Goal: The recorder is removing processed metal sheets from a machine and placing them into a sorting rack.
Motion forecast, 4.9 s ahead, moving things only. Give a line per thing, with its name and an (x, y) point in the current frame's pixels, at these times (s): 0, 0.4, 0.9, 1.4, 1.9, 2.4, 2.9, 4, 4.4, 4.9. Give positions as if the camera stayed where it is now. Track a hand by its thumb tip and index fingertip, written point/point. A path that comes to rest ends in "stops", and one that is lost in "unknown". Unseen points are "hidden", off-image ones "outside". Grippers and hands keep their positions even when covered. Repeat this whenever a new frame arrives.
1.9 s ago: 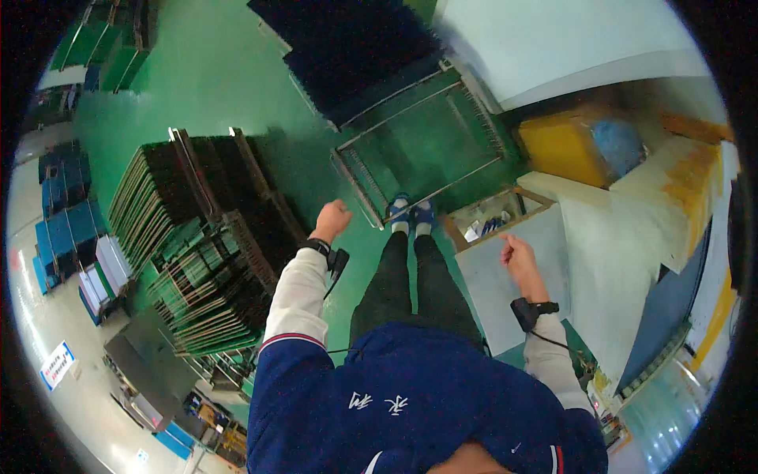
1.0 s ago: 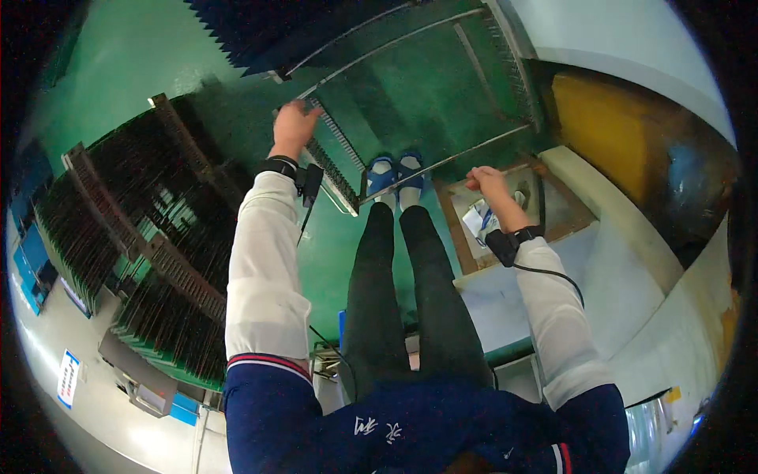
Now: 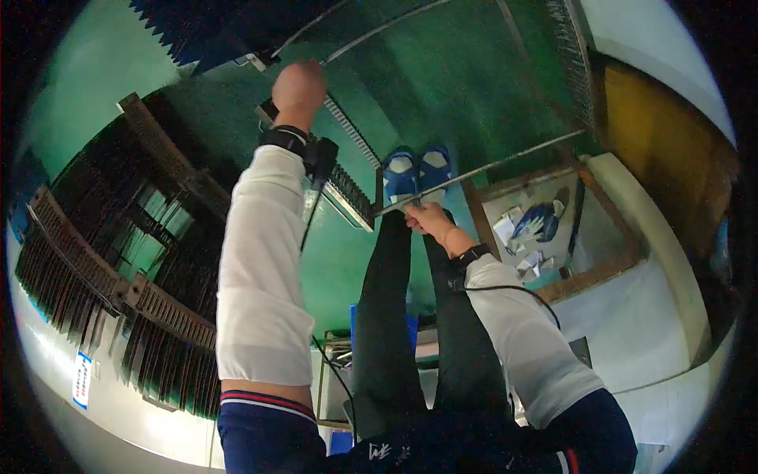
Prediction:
empty metal slotted rack: (432, 101) (439, 97) (428, 99) (436, 96) (431, 154) (481, 248) (398, 399) (241, 453) (215, 430) (186, 365)
left hand: (318, 63)/(308, 72) (324, 61)/(309, 67) (307, 94)/(305, 99) (335, 168)/(318, 172) (293, 229)/(280, 240) outside/(304, 472) outside outside (265, 463)/(268, 466) (221, 405)/(226, 407)
right hand: (407, 205)/(408, 217) (412, 206)/(414, 215) (411, 205)/(412, 214) (588, 80)/(612, 70) (596, 129)/(607, 134) (644, 214)/(650, 203) (663, 312)/(662, 286) outside (179, 468)/(179, 471) (151, 392)/(147, 388)

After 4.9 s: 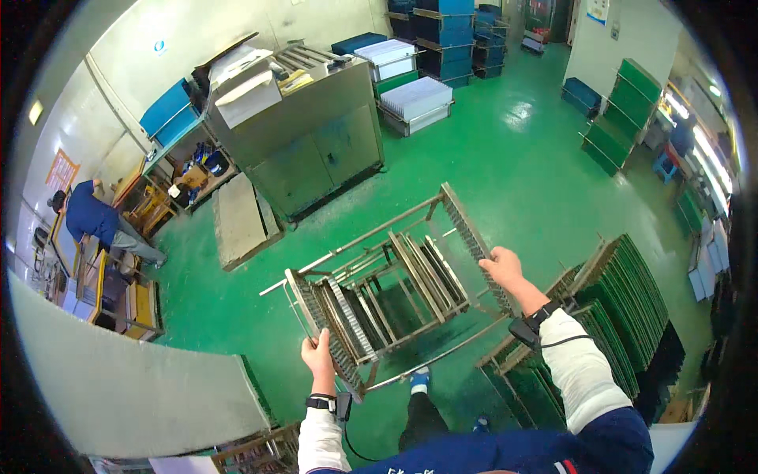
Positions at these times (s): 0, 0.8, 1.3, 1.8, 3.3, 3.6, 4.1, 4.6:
empty metal slotted rack: (397, 290) (385, 295) (385, 288) (378, 275) (378, 275) hidden hidden hidden
left hand: (324, 333)/(319, 344) (329, 317)/(320, 320) (333, 338)/(317, 341) (462, 427)/(462, 423) (631, 450)/(625, 451) (641, 439)/(636, 440) (645, 413)/(639, 416) (636, 400)/(631, 404)
right hand: (484, 263)/(495, 262) (460, 265)/(467, 259) (445, 381)/(444, 379) outside outside outside (633, 468)/(628, 471) (632, 456)/(632, 457)

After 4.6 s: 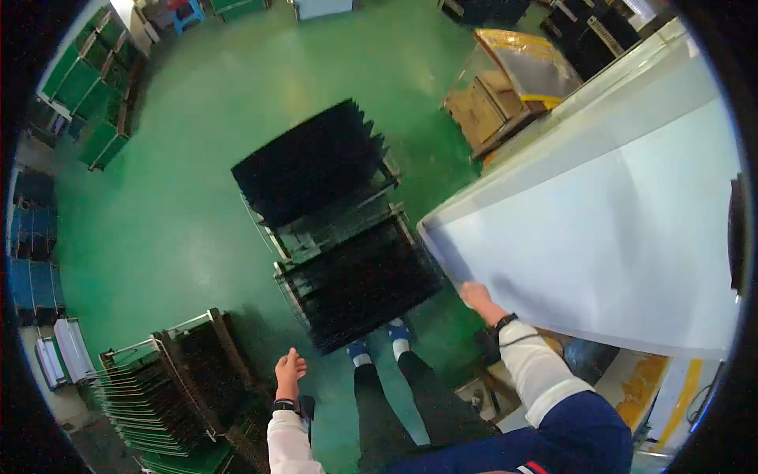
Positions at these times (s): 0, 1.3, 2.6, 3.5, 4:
rack full of dark blue sheets: (358, 282) (368, 300) (397, 362) (413, 444) (404, 464)
left hand: (294, 349)/(299, 357) (285, 325)/(282, 322) (287, 384)/(286, 376) (275, 435)/(274, 408) (306, 442)/(305, 425)

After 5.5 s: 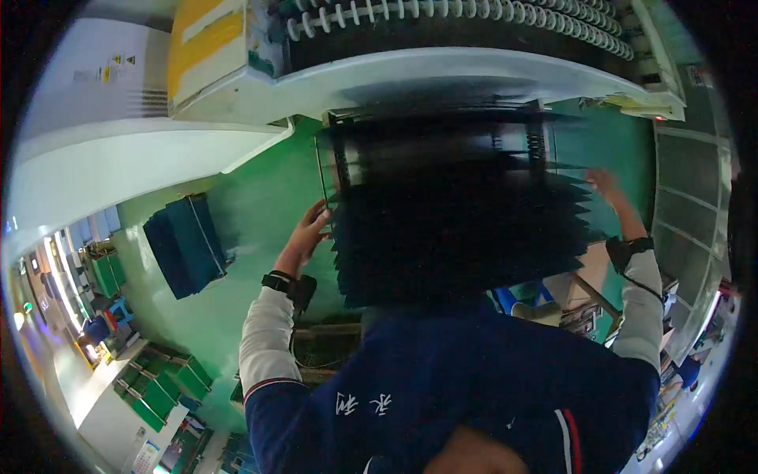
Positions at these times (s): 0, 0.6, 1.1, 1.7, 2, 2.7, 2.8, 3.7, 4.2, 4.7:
blue metal sheet: hidden (437, 298) (445, 280) (447, 320) (558, 132) outside outside outside stops
blue metal sheet: hidden hidden hidden hidden hidden hidden hidden hidden (432, 97) (471, 50)
left hand: (326, 217)/(324, 203) (318, 312)/(323, 306) (327, 333)/(333, 328) (333, 328)/(339, 326) (331, 316)/(338, 313) (356, 327)/(351, 318) (362, 330)/(355, 321) (357, 330)/(363, 323) (357, 341)/(362, 334) (347, 334)/(352, 327)
right hand: (597, 176)/(592, 173) (476, 315)/(475, 296) (465, 293)/(468, 286) (560, 352)/(575, 341) (690, 241)/(702, 215) outside outside (444, 109)/(446, 95) (450, 95)/(459, 84) (635, 57)/(637, 39)

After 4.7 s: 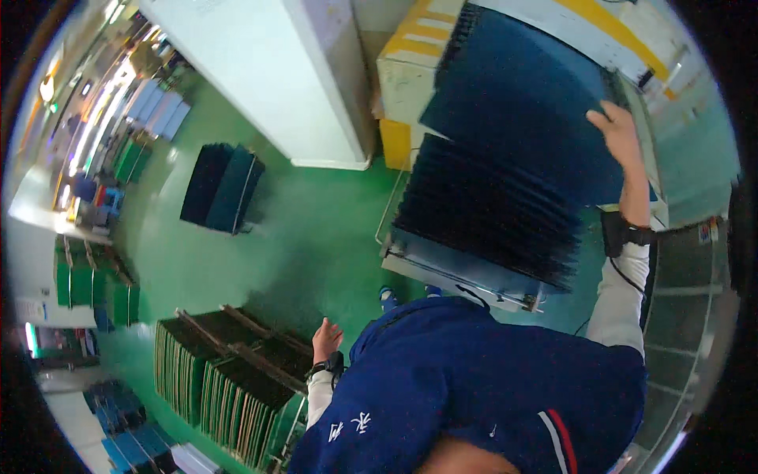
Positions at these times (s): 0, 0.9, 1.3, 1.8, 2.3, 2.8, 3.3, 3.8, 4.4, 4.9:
blue metal sheet: (527, 107) (542, 118) (540, 119) (543, 116) (543, 114) (544, 111) (538, 104) (478, 63) (479, 69) hidden
left hand: (325, 322)/(330, 324) (335, 297)/(340, 301) (339, 301)/(346, 304) (340, 296)/(345, 300) (341, 301)/(346, 305) (341, 307)/(347, 310) (339, 310)/(344, 314) (296, 281)/(302, 288) (250, 234)/(251, 241) (243, 218)/(242, 224)
right hand: (592, 114)/(598, 111) (577, 169)/(574, 170) (563, 171)/(559, 171) (561, 165)/(556, 165) (562, 162)/(558, 165) (565, 157)/(560, 161) (555, 154)/(543, 155) (471, 95)/(477, 91) (442, 82)/(467, 59) (477, 68)/(498, 66)

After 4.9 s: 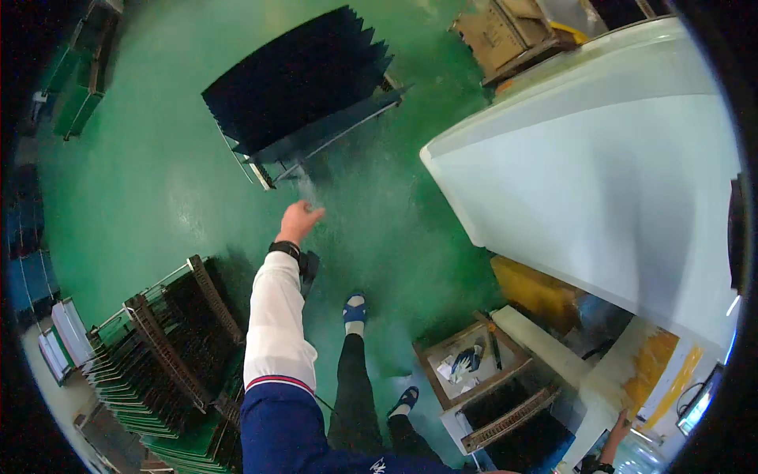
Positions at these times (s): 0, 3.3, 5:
rack of dark blue sheets: (302, 92) (408, 318) (420, 365)
left hand: (320, 212)/(307, 207) (402, 392)/(399, 387) (322, 428)/(322, 421)
right hand: (624, 409)/(626, 411) (619, 414)/(631, 412) outside

